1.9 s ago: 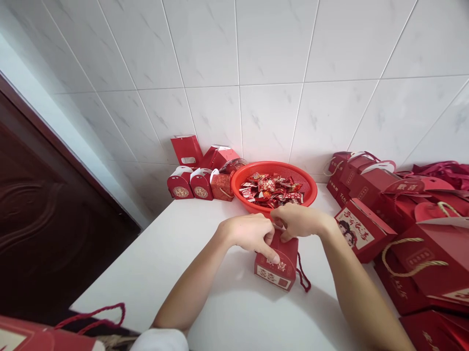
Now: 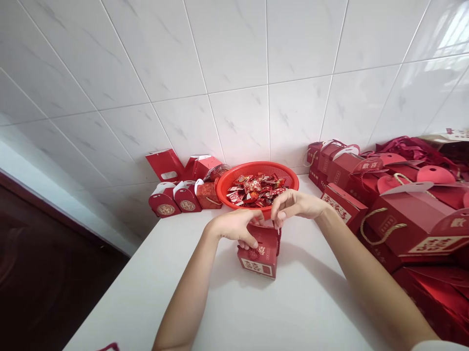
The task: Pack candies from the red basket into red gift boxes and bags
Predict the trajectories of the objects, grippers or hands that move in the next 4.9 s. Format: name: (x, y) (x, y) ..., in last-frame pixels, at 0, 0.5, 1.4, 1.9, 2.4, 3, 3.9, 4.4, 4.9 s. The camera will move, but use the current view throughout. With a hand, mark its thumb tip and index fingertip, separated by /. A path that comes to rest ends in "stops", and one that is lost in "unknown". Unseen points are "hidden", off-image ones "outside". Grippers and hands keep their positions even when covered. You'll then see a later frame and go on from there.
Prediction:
red gift box with double-happiness label: (259, 252) (258, 249) (270, 245) (309, 212) (298, 223) (290, 251) (412, 122) (403, 133) (395, 143)
left hand: (261, 251)/(264, 228) (249, 247)/(257, 227) (271, 201)/(263, 191) (272, 209)/(269, 204) (291, 251)/(279, 247) (289, 212)/(306, 199) (269, 200)/(272, 192) (264, 199)/(266, 196) (197, 176)/(196, 168)
right hand: (279, 221)/(272, 221) (274, 214)/(272, 217) (255, 210)/(265, 213) (288, 157)/(308, 160) (295, 155)/(305, 155) (283, 220)/(295, 214) (410, 91)/(415, 99) unknown

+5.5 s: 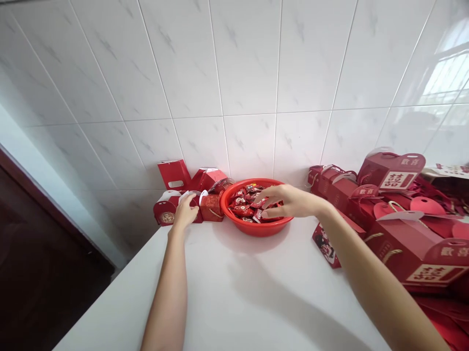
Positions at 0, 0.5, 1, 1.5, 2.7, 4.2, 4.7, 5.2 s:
small red gift box with round gold emblem: (193, 208) (193, 206) (192, 215) (248, 247) (255, 256) (268, 259) (272, 258) (278, 263)
left hand: (196, 207)/(198, 195) (198, 207)/(201, 196) (192, 207)/(194, 211) (244, 227)/(242, 233) (243, 257)/(245, 239) (248, 258)/(245, 244) (250, 255)/(249, 246) (272, 253)/(252, 254)
right hand: (263, 215)/(254, 206) (256, 228)/(251, 223) (252, 232)/(247, 229) (252, 229)/(245, 229) (259, 260)/(273, 269) (262, 258)/(264, 246) (284, 251)/(274, 240) (286, 247)/(279, 240)

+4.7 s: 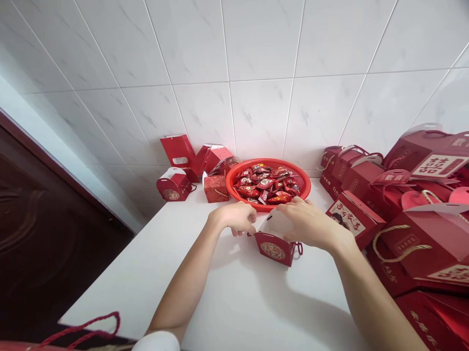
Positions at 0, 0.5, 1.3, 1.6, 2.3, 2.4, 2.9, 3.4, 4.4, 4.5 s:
small red gift box with round gold emblem: (276, 241) (282, 246) (285, 247) (280, 242) (277, 241) stops
plain red candy packet: hidden hidden hidden hidden hidden hidden (273, 191) (278, 188) (282, 177) (283, 178)
left hand: (253, 236)/(252, 227) (277, 236)/(255, 236) (266, 253)/(258, 235) (262, 245)/(260, 226) (257, 200)/(259, 200) (260, 199)/(258, 205) (265, 208)/(265, 189) (265, 203)/(266, 195) (273, 206)/(271, 203) (275, 207)/(277, 202)
right hand: (289, 235)/(279, 223) (292, 231)/(284, 224) (298, 222)/(296, 216) (290, 218)/(292, 213) (290, 187)/(296, 195) (283, 188)/(291, 195) (270, 200)/(274, 190) (277, 186)/(276, 182) (284, 169)/(285, 168) (285, 169)/(286, 168)

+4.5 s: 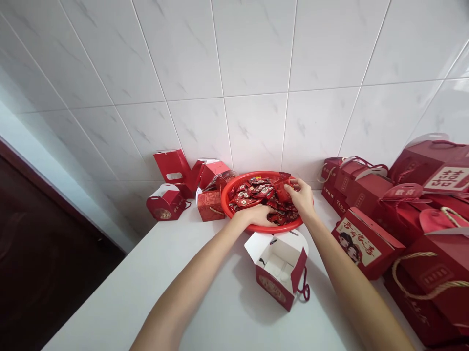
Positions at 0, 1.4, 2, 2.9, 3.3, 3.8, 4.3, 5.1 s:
red, yellow and white candy packet: hidden (271, 187) (277, 187) (279, 183) (285, 185) (291, 182) stops
plain red candy packet: (284, 193) (281, 210) stops
left hand: (276, 226)/(279, 220) (264, 190)/(272, 184) (272, 198)/(270, 185) (265, 185)/(269, 184) (272, 201)/(281, 203) (252, 199)/(257, 192) (257, 201)/(261, 197) (249, 215)/(251, 207)
right hand: (285, 184)/(286, 182) (274, 190)/(271, 187) (275, 190)/(282, 187) (279, 187)/(283, 188) (279, 185)/(279, 186) (287, 178)/(293, 182) (285, 179)/(287, 180) unknown

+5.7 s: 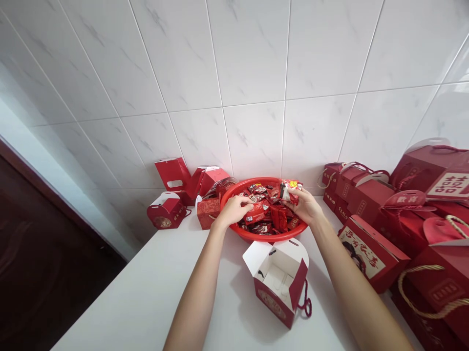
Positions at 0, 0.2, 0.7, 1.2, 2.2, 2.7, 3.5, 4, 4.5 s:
small red gift box with round gold emblem: (280, 284) (280, 284) (280, 284) (280, 284) (280, 284) (280, 284) (280, 292) (283, 294) (289, 297)
red, yellow and white candy packet: (291, 190) (290, 190) (291, 190) (290, 190) (287, 190) (302, 189) (274, 247) (277, 250) (282, 265)
red patterned candy packet: hidden hidden hidden hidden (252, 204) (268, 216) (277, 292) stops
left hand: (252, 205)/(255, 209) (246, 196)/(251, 198) (260, 218)/(263, 217) (263, 221)/(270, 218) (252, 198)/(255, 194) (262, 220)/(267, 221) (254, 297)/(251, 269) (251, 296)/(250, 267) (263, 289)/(258, 296)
right hand: (286, 189)/(290, 187) (284, 191)/(288, 187) (285, 191)/(289, 188) (284, 193)/(286, 188) (284, 190)/(285, 190) (295, 192)/(296, 189) (273, 258)/(284, 246) (273, 269)/(274, 261) (293, 272)/(294, 265)

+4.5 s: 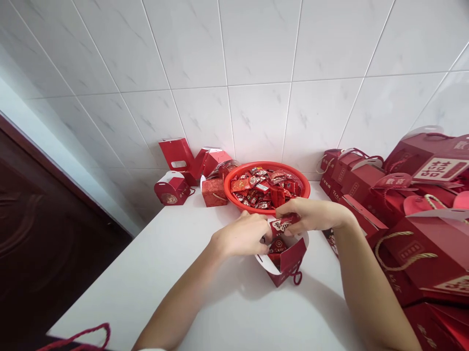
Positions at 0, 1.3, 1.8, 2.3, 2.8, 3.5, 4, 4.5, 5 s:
small red gift box with round gold emblem: (283, 255) (290, 260) (291, 264) (288, 263) (275, 260) (276, 257) (270, 259) (266, 271) (274, 271)
red, yellow and white candy packet: (280, 227) (282, 232) (278, 242) (279, 250) (272, 255) hidden hidden hidden hidden
left hand: (262, 247)/(259, 251) (291, 276)/(277, 289) (290, 281)/(268, 285) (286, 281)/(269, 285) unknown
right hand: (289, 234)/(290, 229) (289, 235)/(294, 228) (282, 246)/(284, 240) (277, 246)/(271, 246) (291, 245)/(277, 232) (286, 243)/(282, 227) (282, 257)/(281, 243) (275, 268)/(270, 246) (280, 263)/(276, 237)

